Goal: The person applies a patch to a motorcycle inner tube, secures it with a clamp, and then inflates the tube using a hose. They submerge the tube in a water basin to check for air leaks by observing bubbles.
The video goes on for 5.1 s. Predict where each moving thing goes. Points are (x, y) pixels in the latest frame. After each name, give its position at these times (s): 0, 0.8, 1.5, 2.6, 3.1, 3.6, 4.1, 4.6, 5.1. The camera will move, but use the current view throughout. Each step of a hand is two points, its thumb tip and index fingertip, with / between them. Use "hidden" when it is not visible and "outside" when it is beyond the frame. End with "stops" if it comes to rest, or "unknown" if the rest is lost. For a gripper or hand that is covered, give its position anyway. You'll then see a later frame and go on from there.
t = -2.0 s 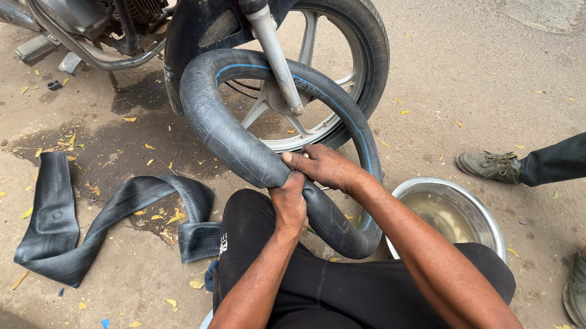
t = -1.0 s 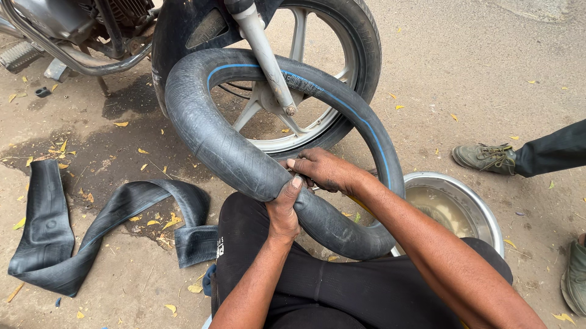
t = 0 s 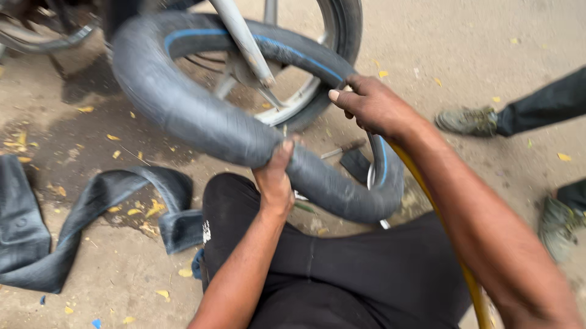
inflated black inner tube with blue stripe: (247, 144) (354, 21) (300, 177) (427, 68) (332, 123) (283, 173) (288, 176) (279, 176) (280, 176)
yellow air hose with metal nozzle: (444, 224) (332, 243) stops
round metal water basin: (385, 187) (385, 187) (385, 187) (385, 187) (385, 187) (423, 196) (409, 200) (385, 181) (374, 171)
left hand: (289, 146)/(278, 129) outside (149, 10)/(171, 39) (440, 113)/outside (405, 153)/(437, 112) (325, 192)/(354, 177) (325, 196)/(361, 180) (317, 202)/(355, 185) (317, 204)/(354, 184)
right hand: (325, 108)/(331, 112) (369, 163)/(391, 136) (528, 131)/(485, 124) outside/(550, 21) (542, 103)/(511, 95) (471, 215)/(500, 220) (451, 242)/(454, 241) (410, 231)/(415, 231) (401, 223)/(410, 222)

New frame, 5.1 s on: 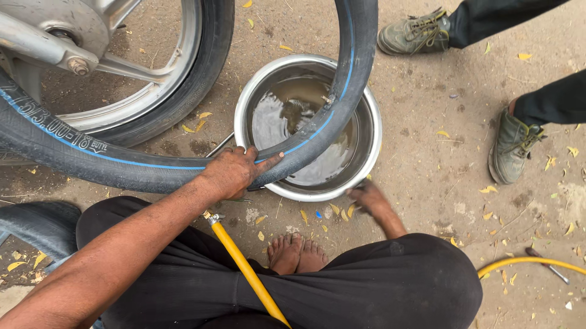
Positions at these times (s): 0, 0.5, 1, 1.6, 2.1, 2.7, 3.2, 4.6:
inflated black inner tube with blue stripe: (183, 174) (203, 177) (206, 185) (201, 193) stops
left hand: (243, 192)/(282, 157) (267, 186)/(298, 150) (284, 174)/(293, 145) (280, 179)/(291, 150) (284, 174)/(298, 144) stops
right hand: (348, 181)/(360, 174) (342, 115)/(319, 79) (326, 115)/(315, 87) (323, 118)/(323, 88) (321, 117)/(318, 90) (318, 108)/(319, 92) (319, 118)/(314, 96) (313, 114)/(315, 96)

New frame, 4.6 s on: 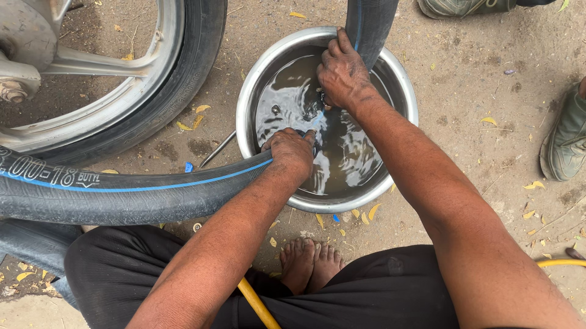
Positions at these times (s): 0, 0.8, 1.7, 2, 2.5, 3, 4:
inflated black inner tube with blue stripe: (206, 192) (203, 190) (204, 188) (212, 179) (222, 176) (213, 202) (224, 190)
left hand: (296, 175)/(309, 131) (295, 173)/(308, 132) (294, 174)/(307, 131) (296, 171)/(312, 129) (89, 104)/outside outside (279, 181)/(313, 146)
right hand: (331, 93)/(334, 72) (332, 100)/(332, 70) (334, 96)/(334, 72) (340, 100)/(337, 63) (332, 111)/(333, 68) (351, 152)/(328, 113) (358, 99)/(351, 68)

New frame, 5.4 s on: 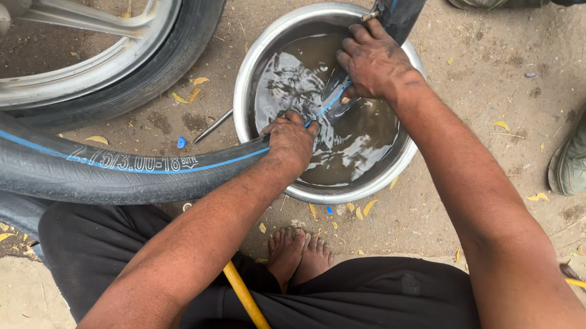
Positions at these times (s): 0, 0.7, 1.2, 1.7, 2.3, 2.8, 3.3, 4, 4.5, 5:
inflated black inner tube with blue stripe: (211, 172) (211, 171) (211, 163) (235, 153) (231, 173) (263, 145) (227, 157) (217, 167) stops
left hand: (294, 156)/(311, 120) (293, 161)/(316, 120) (298, 149)/(317, 115) (148, 67)/(67, 15) outside (250, 172)/(261, 128) (293, 150)/(319, 117) (287, 177)/(311, 120) (286, 174)/(311, 118) (287, 168)/(311, 117)
right hand: (347, 106)/(346, 65) (344, 91)/(350, 55) (351, 91)/(353, 52) (354, 105)/(351, 60) (360, 138)/(339, 93) (384, 96)/(359, 38) (365, 94)/(352, 55) (351, 83)/(351, 53) (351, 84)/(351, 52) (351, 76)/(351, 50)

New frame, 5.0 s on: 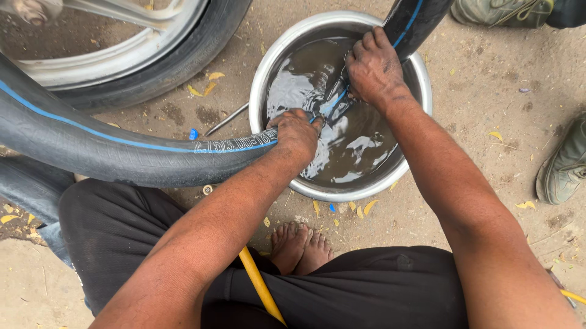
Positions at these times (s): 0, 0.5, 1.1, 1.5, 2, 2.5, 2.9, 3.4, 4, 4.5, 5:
inflated black inner tube with blue stripe: (220, 159) (218, 145) (236, 157) (255, 150) (197, 133) (231, 148) (230, 154) (228, 161) (226, 158) (223, 158) (218, 145)
left hand: (292, 165)/(318, 117) (301, 144)/(318, 115) outside (124, 94)/(27, 87) (290, 164)/(291, 126) (307, 143)/(335, 116) (302, 153)/(323, 119) (295, 164)/(316, 124) (299, 158)/(319, 120) (300, 159)/(319, 120) (316, 127)/(322, 115)
right hand: (359, 80)/(361, 55) (362, 96)/(352, 58) (340, 143)/(325, 103) (397, 105)/(386, 60) (394, 84)/(377, 29) (384, 67)/(385, 44) (360, 88)/(365, 40) (353, 85)/(358, 42) stops

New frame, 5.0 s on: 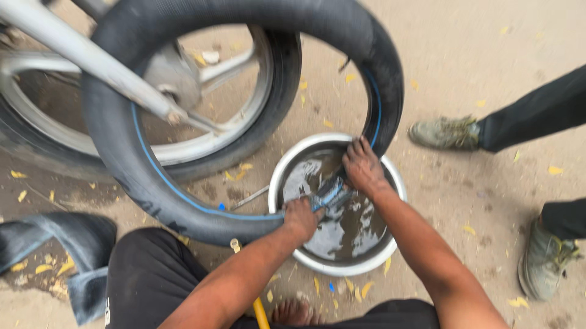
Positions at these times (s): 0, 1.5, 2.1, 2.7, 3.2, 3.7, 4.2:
inflated black inner tube with blue stripe: (233, 227) (217, 222) (243, 238) stops
left hand: (315, 218)/(320, 209) (294, 239)/(303, 217) (311, 239)/(331, 214) (318, 239)/(327, 211) (310, 246)/(328, 212) (314, 247)/(326, 214) (312, 241)/(328, 210)
right hand: (346, 188)/(348, 157) (374, 191)/(361, 153) (362, 188)/(361, 165) (354, 184)/(353, 162) (352, 185)/(353, 163) (352, 178)/(353, 163) (352, 178)/(351, 163)

